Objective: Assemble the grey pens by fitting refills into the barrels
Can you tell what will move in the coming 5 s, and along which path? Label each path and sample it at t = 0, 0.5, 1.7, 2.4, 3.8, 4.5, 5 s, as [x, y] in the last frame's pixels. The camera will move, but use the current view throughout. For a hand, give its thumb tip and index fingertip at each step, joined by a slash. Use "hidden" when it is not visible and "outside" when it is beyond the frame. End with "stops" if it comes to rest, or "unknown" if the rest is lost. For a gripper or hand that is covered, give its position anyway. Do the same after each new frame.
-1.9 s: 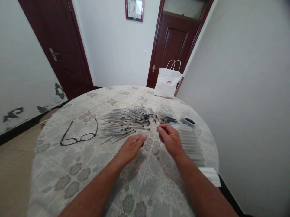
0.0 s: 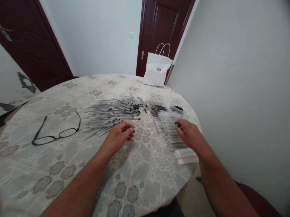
translucent grey pen barrel: [170, 125] [176, 135] hidden hidden hidden hidden hidden
grey pen barrel: [131, 119] [131, 119] [131, 119] [121, 126] [121, 122] [114, 119] [114, 118]
left hand: [136, 129]/[134, 130] [136, 129]/[135, 130] [123, 123]/[123, 120] [125, 121]/[127, 121] [121, 117]/[123, 120] stops
right hand: [177, 128]/[175, 126] [185, 137]/[182, 136] [141, 120]/[140, 119] [132, 128]/[131, 130] [135, 121]/[133, 127] [132, 123]/[133, 123] [132, 124]/[133, 124]

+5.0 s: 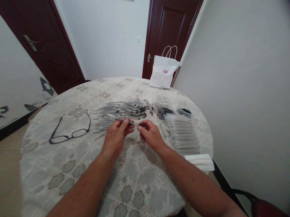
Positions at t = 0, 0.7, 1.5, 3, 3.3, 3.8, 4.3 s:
grey pen barrel: [122, 121] [119, 121] [124, 124] [114, 118] [120, 120] [128, 122] [133, 130]
thin black pen refill: hidden hidden hidden [153, 119] [171, 114] [171, 110] hidden
left hand: [129, 120]/[130, 121] [125, 118]/[125, 122] [127, 120]/[128, 124] [119, 117]/[121, 118] [125, 120]/[124, 117] [131, 128]/[134, 125] [136, 126]/[140, 128]
right hand: [139, 126]/[140, 126] [141, 128]/[138, 127] [186, 106]/[185, 103] [160, 126]/[158, 125] [178, 116]/[177, 116] [181, 111]/[179, 112] [165, 114]/[164, 114]

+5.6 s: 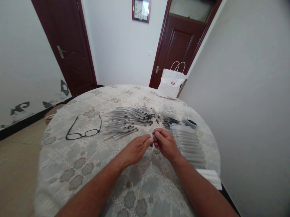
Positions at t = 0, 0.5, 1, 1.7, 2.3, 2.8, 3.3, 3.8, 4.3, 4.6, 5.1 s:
grey pen barrel: [151, 140] [144, 144] [145, 150] [154, 145] [186, 134] [182, 134] hidden hidden hidden hidden hidden
grey pen barrel: hidden hidden hidden hidden hidden hidden hidden [126, 135] [128, 135] [136, 133] [144, 138]
small bunch of grey pens: hidden hidden hidden hidden hidden hidden [109, 140] [109, 140] [109, 140] [122, 144] [126, 133]
left hand: [153, 139]/[153, 148] [146, 140]/[149, 140] [147, 137]/[145, 135] [150, 138]/[149, 141] [150, 138]/[148, 141] [149, 138]/[148, 141] [133, 125]/[134, 127] [110, 119]/[112, 120] [120, 123]/[121, 123] [121, 152]/[125, 136] [123, 138]/[124, 130]
right hand: [155, 133]/[152, 135] [164, 133]/[163, 134] [177, 112]/[175, 110] [161, 147]/[159, 147] [195, 136]/[192, 135] [191, 137]/[188, 135] [150, 139]/[146, 135] [131, 136]/[129, 129] [136, 136]/[135, 135] [146, 139]/[144, 138] [152, 148]/[149, 147]

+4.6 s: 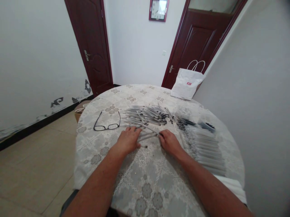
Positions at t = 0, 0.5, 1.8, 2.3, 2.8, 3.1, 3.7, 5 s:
grey pen barrel: [151, 130] [159, 136] [158, 135] [162, 132] [159, 136] [157, 135] [149, 130] [147, 131]
small bunch of grey pens: [142, 138] [144, 129] [145, 124] [149, 126] [143, 125] stops
left hand: [138, 145]/[142, 131] [139, 133]/[140, 126] [152, 134]/[150, 123] [153, 131]/[153, 125] [162, 133]/[160, 136] [163, 133]/[161, 136] [153, 128]/[153, 131] [153, 129]/[152, 131]
right hand: [160, 136]/[159, 136] [168, 146]/[164, 145] [166, 145]/[163, 145] [168, 142]/[164, 140] [170, 142]/[166, 143] [171, 140]/[168, 146] [169, 131]/[165, 141] [162, 136]/[160, 137]

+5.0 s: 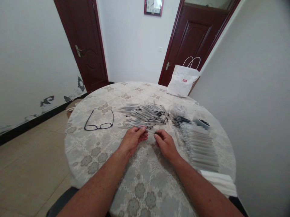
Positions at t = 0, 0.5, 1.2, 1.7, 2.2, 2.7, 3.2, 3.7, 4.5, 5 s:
grey pen barrel: [140, 130] [140, 131] [140, 131] [139, 128] [141, 128] [146, 132] [142, 129] [142, 128] [149, 137] [155, 141]
thin black pen refill: hidden hidden hidden hidden hidden hidden [153, 137] [172, 134] [180, 118] hidden
left hand: [147, 128]/[146, 129] [147, 128]/[146, 129] [147, 128]/[146, 130] [143, 124]/[140, 129] [145, 125]/[143, 129] [151, 129]/[149, 131] [146, 126]/[145, 128] [148, 127]/[146, 129] [153, 138]/[154, 135] [157, 140]/[153, 149]
right hand: [156, 134]/[154, 135] [156, 134]/[155, 132] [157, 132]/[154, 135] [161, 137]/[158, 136] [212, 117]/[211, 112] [158, 143]/[155, 142] [165, 146]/[163, 147] [180, 135]/[179, 137] [187, 120]/[185, 120] [156, 135]/[156, 137]

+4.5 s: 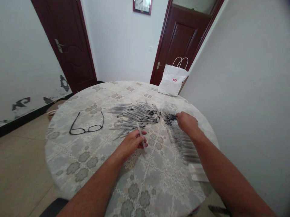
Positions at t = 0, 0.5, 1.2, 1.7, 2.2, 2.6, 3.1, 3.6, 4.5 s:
grey pen barrel: [141, 137] [147, 141] [149, 139] [140, 154] [143, 147] [150, 145] [192, 149] [191, 149] hidden
left hand: [145, 138]/[146, 135] [149, 139]/[145, 149] [150, 140]/[152, 145] [145, 138]/[147, 135] [146, 134]/[143, 131] [149, 137]/[146, 139] [149, 137]/[145, 138] [148, 137]/[144, 138] [139, 132]/[137, 132]
right hand: [178, 118]/[176, 119] [148, 135]/[148, 137] [151, 133]/[151, 136] [168, 120]/[167, 121] [159, 130]/[157, 130] [154, 150]/[153, 149] [202, 153]/[198, 152] [200, 152]/[195, 149] [162, 141]/[160, 140]

